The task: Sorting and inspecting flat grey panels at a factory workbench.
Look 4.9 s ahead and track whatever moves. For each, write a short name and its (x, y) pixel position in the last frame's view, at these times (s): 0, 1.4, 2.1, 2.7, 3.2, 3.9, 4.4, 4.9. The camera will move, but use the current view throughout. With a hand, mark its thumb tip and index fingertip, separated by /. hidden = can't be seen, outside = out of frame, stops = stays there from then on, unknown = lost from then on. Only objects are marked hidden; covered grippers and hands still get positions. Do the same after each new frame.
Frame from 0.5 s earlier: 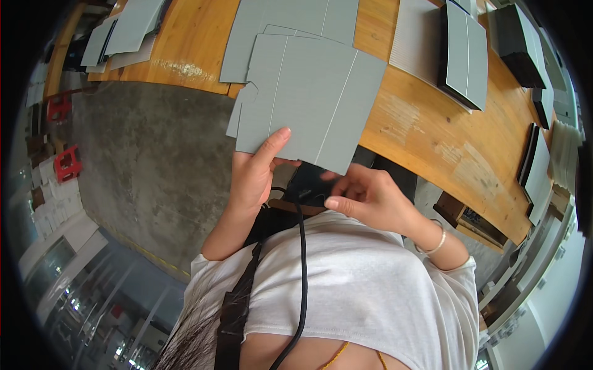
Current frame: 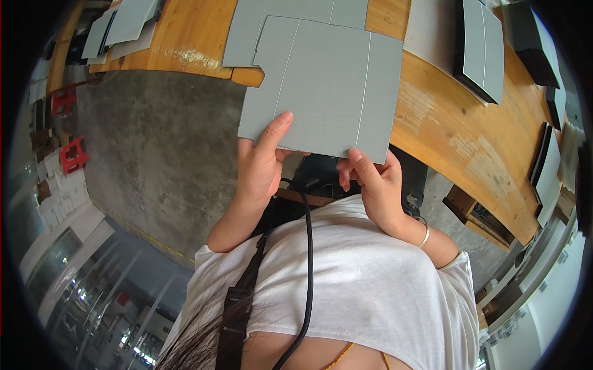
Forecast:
notched grey panels: (315, 88) (293, 84) (280, 66) (321, 56) stops
rectangular grey panel with white line: hidden (363, 86) (341, 113) (418, 106) (430, 124) (459, 133) (469, 139) (465, 141)
left hand: (288, 116)/(289, 102) (312, 131)/(309, 112) (298, 119)/(303, 101) (318, 129)/(326, 127) (410, 154)/(411, 152) (465, 181)/(463, 162) (476, 186)/(473, 169) (463, 186)/(457, 180)
right hand: (353, 151)/(345, 155) (355, 131)/(333, 161) (348, 168)/(329, 189) (414, 160)/(394, 162) (427, 191)/(413, 185) (465, 186)/(461, 174) (471, 191)/(467, 182) (488, 232)/(492, 228)

